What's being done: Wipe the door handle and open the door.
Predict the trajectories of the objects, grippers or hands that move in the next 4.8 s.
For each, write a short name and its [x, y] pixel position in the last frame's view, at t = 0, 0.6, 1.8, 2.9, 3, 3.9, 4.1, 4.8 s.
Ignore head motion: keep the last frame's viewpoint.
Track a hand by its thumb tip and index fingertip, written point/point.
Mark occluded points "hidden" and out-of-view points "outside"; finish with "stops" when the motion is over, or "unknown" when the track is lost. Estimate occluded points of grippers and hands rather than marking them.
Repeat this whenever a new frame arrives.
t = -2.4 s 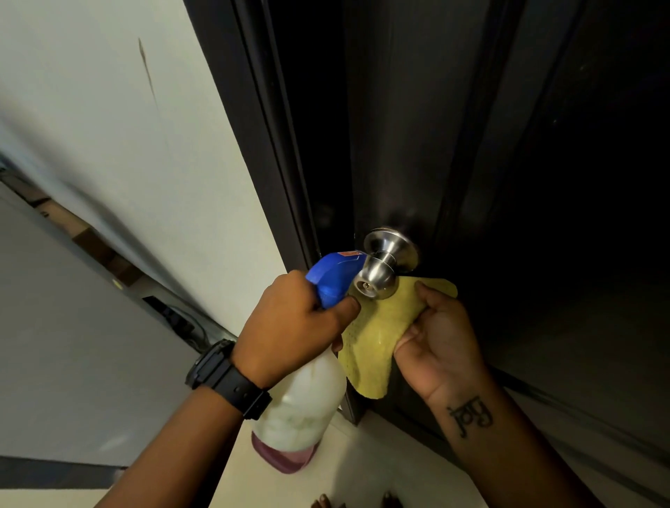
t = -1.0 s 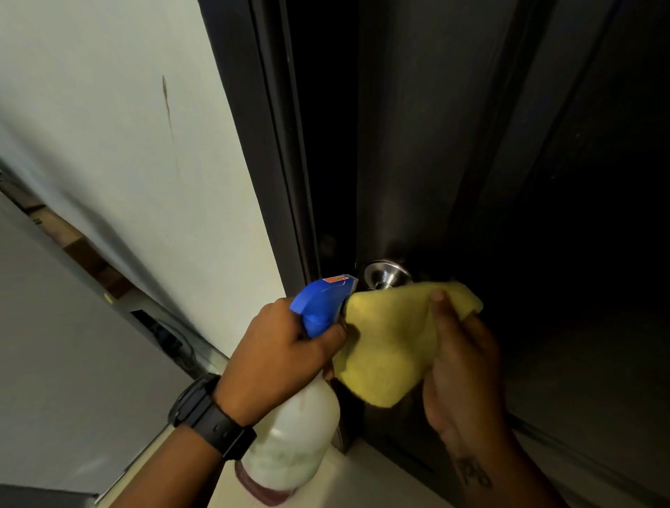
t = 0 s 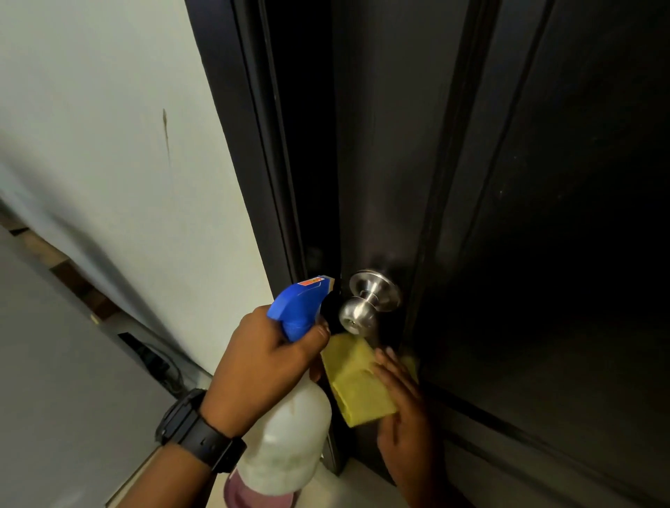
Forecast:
white spray bottle with blue nozzle: [291, 398] [293, 397] [299, 381] [290, 375] stops
yellow cleaning cloth: [361, 377] [348, 340] [370, 348] [387, 321] [370, 296] [384, 399] [358, 352] [341, 350]
black door with silver knob: [497, 241] [497, 241] [497, 241] [497, 241] [497, 241] [497, 241] [497, 241] [510, 218]
left hand: [318, 320]/[317, 332] [325, 320]/[318, 334] [336, 313]/[327, 333] [326, 307]/[317, 327] [327, 305]/[316, 323] [320, 303]/[309, 322] [324, 307]/[316, 321] [326, 316]/[313, 332]
right hand: [384, 398]/[366, 358] [378, 309]/[357, 301] [381, 337]/[377, 325] [373, 329]/[364, 314] [370, 315]/[360, 305] [402, 366]/[396, 367] [378, 321]/[360, 320] [337, 294]/[342, 291]

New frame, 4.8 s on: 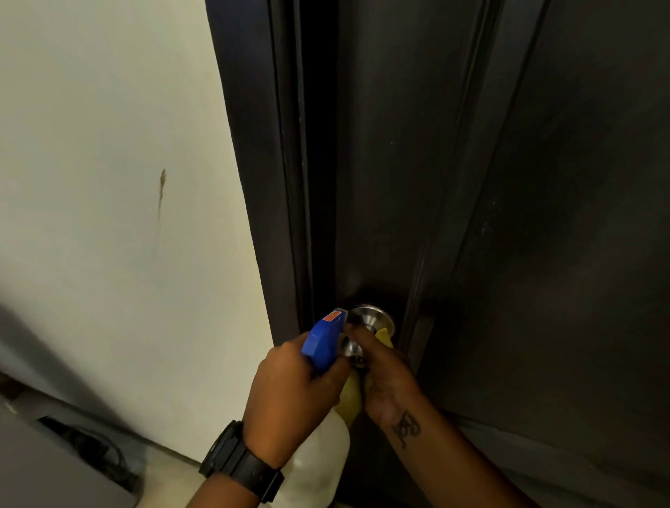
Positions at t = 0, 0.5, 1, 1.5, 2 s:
white spray bottle with blue nozzle: [317, 424] [315, 428] [337, 414] [401, 348] [441, 291]
yellow cleaning cloth: [354, 388] [353, 394] [342, 308] [363, 271] [397, 229]
black door with silver knob: [502, 251] [509, 252] [494, 256] [518, 227] [519, 208]
left hand: [343, 356]/[334, 374] [349, 349]/[335, 374] [366, 347]/[350, 355] [416, 290]/[401, 299] [452, 241]/[433, 257]
right hand: [342, 332]/[343, 328] [351, 330]/[348, 325] [365, 315]/[343, 306] [382, 262]/[376, 273] [410, 216]/[408, 223]

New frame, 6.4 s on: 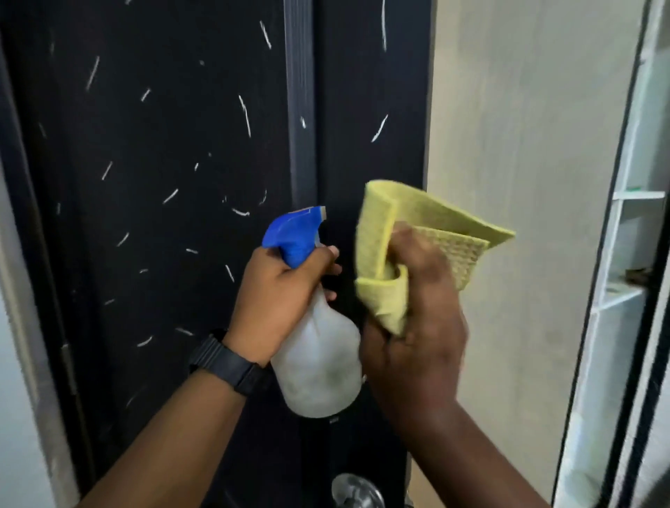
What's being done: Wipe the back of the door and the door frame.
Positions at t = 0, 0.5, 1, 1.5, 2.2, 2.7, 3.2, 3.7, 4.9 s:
white spray bottle with blue nozzle: hidden [304, 301] [349, 280] [365, 278] [365, 289] [360, 314] [344, 313] [336, 322] [326, 314]
yellow cleaning cloth: hidden [414, 231] [424, 213] [412, 207] [390, 337] [383, 333] [364, 322] [357, 313] [338, 292]
black door with silver knob: [230, 251] [230, 251] [230, 251] [230, 251] [230, 251] [300, 291] [294, 286] [296, 285] [286, 280]

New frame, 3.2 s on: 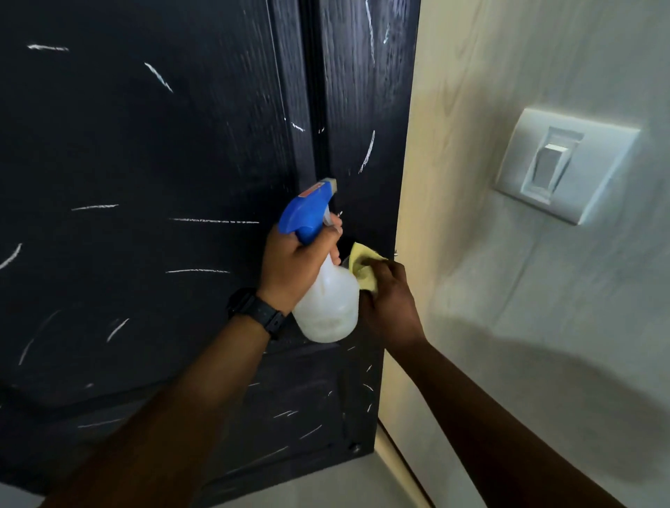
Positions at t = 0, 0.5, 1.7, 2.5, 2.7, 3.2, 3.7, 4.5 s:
white spray bottle with blue nozzle: [323, 272] [312, 269] [296, 245] [298, 234] [294, 232] [302, 232] [292, 221] [196, 83]
yellow cleaning cloth: [364, 265] [350, 242] [315, 199] [311, 196] [305, 192] [309, 193] [336, 196] [245, 33]
black door with silver knob: [199, 225] [213, 217] [197, 204] [202, 201] [202, 198] [189, 199] outside outside
left hand: [332, 226]/[337, 227] [315, 231]/[317, 229] [294, 219]/[299, 210] [298, 208]/[301, 193] [297, 206]/[292, 195] [308, 197]/[300, 186] [288, 189]/[296, 175] outside/[202, 14]
right hand: [354, 288]/[366, 261] [340, 262]/[351, 238] [322, 213]/[322, 193] [319, 214]/[317, 192] [318, 220]/[314, 192] [318, 210]/[315, 190] [332, 177]/[333, 187] outside/[216, 15]

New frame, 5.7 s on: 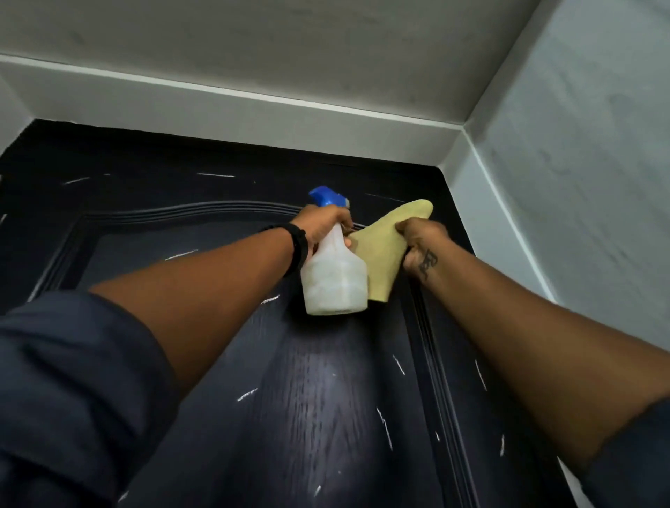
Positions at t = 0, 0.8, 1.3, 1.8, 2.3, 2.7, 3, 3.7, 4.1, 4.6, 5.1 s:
white spray bottle with blue nozzle: [333, 260] [385, 222] [389, 228] [378, 222] [301, 215] [189, 203] [90, 193] outside outside outside outside
yellow cleaning cloth: [385, 243] [437, 161] [433, 203] [427, 189] [415, 208] [308, 189] [214, 179] [114, 168] [87, 178] [58, 232] [26, 307]
left hand: [348, 229]/[346, 227] [398, 196]/[399, 195] [402, 205]/[404, 204] [391, 201]/[392, 200] [315, 197]/[315, 192] [201, 179]/[203, 179] [106, 175]/[109, 171] [0, 169]/outside outside outside outside
right hand: [396, 229]/[397, 231] [441, 174]/[449, 174] [437, 198]/[443, 203] [422, 197]/[427, 203] [379, 198]/[391, 195] [260, 181]/[277, 172] [153, 172]/[177, 159] [28, 180]/[46, 153] outside/[6, 166] outside outside

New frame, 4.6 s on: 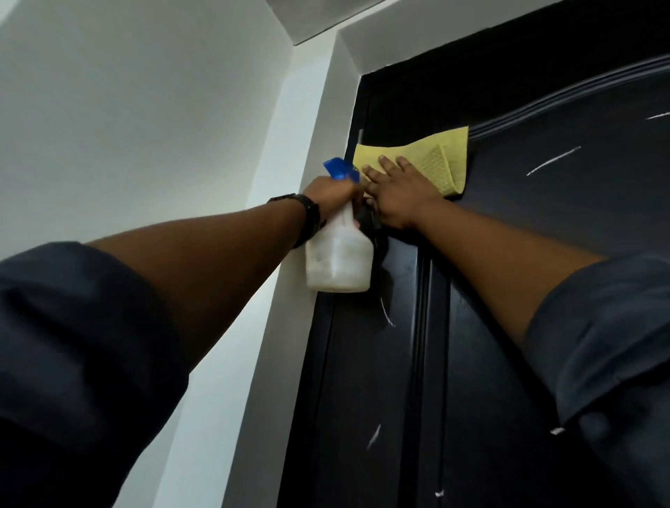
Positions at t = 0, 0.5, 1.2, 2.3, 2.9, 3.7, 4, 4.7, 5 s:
white spray bottle with blue nozzle: [339, 236] [329, 267] [372, 250] [660, 196] outside outside outside outside outside
yellow cleaning cloth: [419, 163] [425, 229] [471, 194] outside outside outside outside outside outside
left hand: [361, 201]/[357, 202] [356, 231]/[348, 234] [393, 220]/[393, 214] outside outside outside outside outside outside
right hand: [366, 199]/[360, 175] [385, 276]/[366, 247] [443, 219]/[436, 184] outside outside outside outside outside outside

